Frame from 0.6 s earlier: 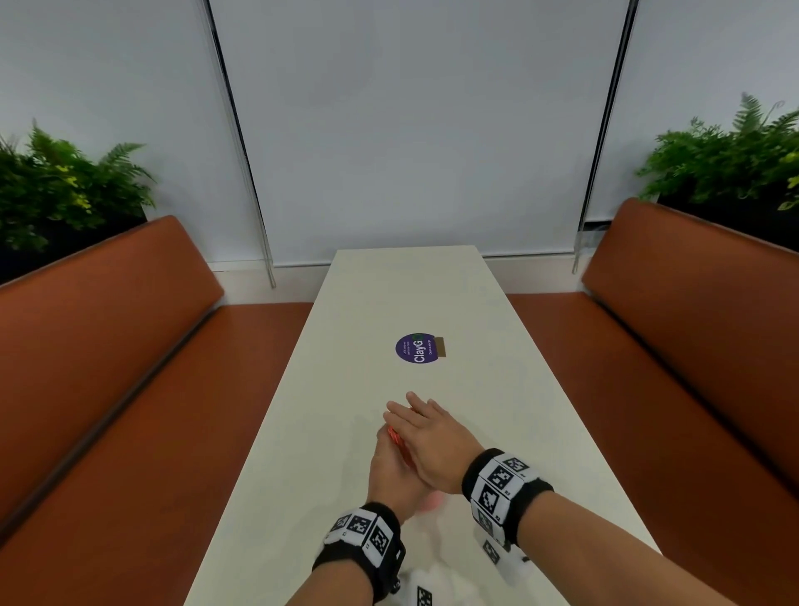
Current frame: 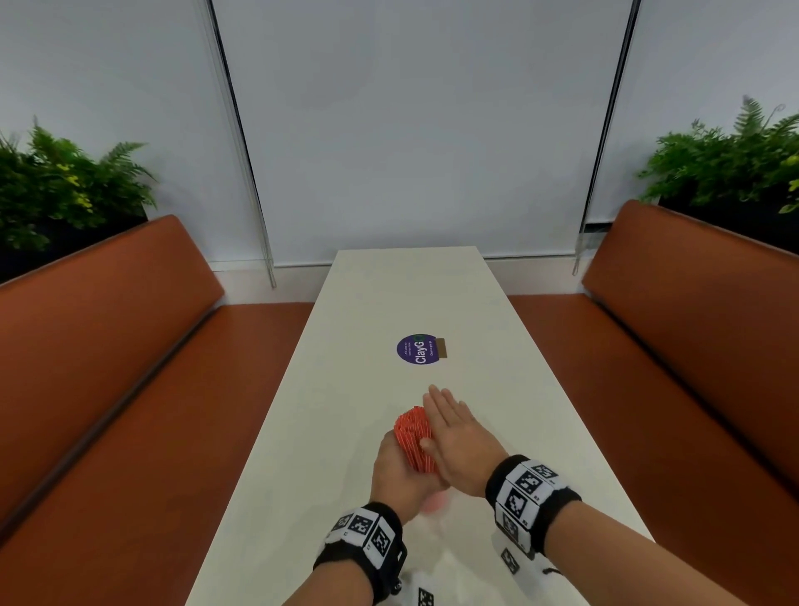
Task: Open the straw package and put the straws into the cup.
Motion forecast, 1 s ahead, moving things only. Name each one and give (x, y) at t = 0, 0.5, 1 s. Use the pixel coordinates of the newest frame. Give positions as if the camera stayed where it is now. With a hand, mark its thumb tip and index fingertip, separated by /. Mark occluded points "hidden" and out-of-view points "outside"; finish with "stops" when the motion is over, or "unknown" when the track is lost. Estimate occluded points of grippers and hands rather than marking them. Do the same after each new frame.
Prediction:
bunch of red straws: (416, 439) (404, 449) (417, 444)
left hand: (457, 477)/(423, 434) (442, 493)/(413, 440) (453, 507)/(384, 419)
right hand: (424, 436)/(424, 392) (404, 443)/(391, 405) (432, 445)/(427, 396)

